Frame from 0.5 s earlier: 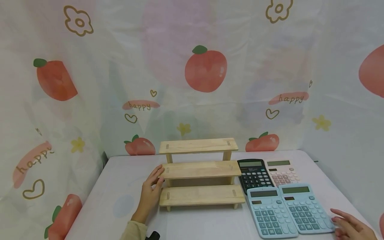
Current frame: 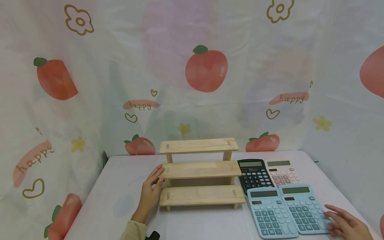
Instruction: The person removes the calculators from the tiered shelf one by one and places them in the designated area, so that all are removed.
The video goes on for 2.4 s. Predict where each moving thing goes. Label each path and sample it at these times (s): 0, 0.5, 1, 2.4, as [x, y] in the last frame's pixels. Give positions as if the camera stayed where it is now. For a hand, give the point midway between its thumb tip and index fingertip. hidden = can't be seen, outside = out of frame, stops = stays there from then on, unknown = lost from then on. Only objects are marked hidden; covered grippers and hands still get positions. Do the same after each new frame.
right hand: [333, 207] [319, 200] [303, 190] unknown

